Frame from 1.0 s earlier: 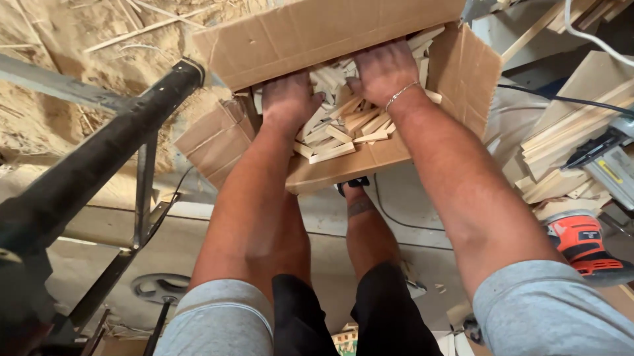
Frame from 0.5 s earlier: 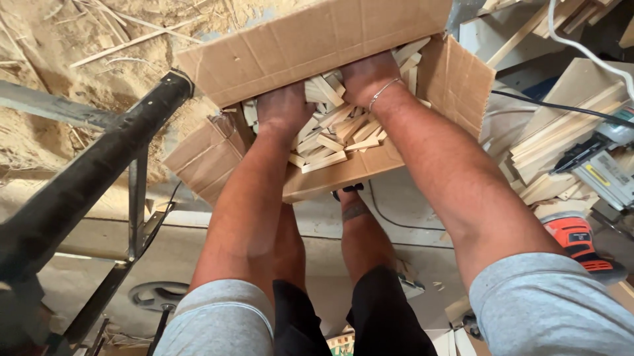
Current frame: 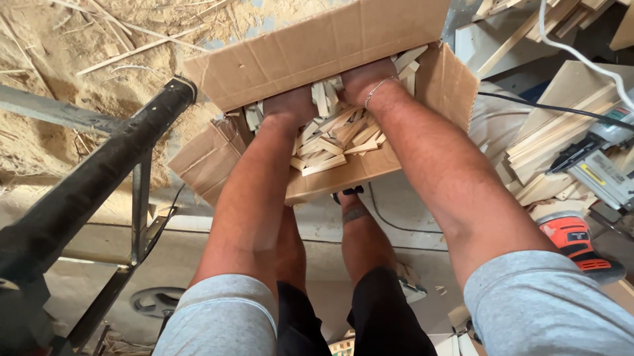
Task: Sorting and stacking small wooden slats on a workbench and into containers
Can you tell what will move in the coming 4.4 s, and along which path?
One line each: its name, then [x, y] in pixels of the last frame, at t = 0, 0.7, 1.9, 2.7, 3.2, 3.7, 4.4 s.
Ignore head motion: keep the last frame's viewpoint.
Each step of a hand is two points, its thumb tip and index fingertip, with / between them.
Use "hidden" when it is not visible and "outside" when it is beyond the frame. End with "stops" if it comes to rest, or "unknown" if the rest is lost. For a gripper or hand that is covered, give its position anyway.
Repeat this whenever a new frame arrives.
large bunch of wooden slats: hidden hidden hidden [380, 107] [373, 97] [369, 99] [368, 107]
left hand: [320, 102]/[309, 74] [329, 114]/[316, 86] [328, 130]/[331, 86] [332, 144]/[315, 125] [360, 158]/[334, 107] [339, 157]/[336, 115] [338, 159]/[331, 139]
right hand: [335, 95]/[341, 69] [365, 109]/[356, 77] [387, 109]/[373, 93] [367, 124]/[402, 96] [357, 121]/[387, 92] [355, 117]/[381, 79] [362, 130]/[370, 83]

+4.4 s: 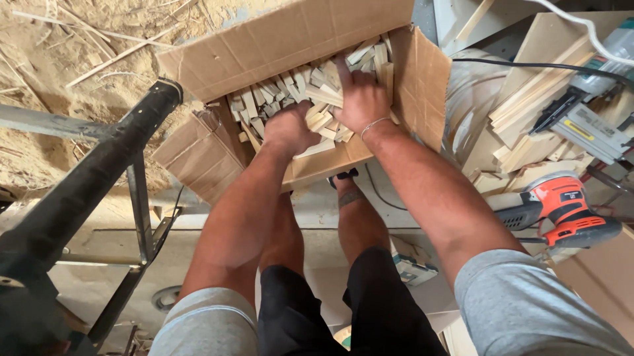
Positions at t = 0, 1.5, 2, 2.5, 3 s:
small bunch of wooden slats: [317, 119] outside outside outside outside
large bunch of wooden slats: [342, 84] outside hidden outside outside
left hand: [316, 139]/[308, 120] outside outside outside outside
right hand: [340, 108]/[340, 59] outside unknown

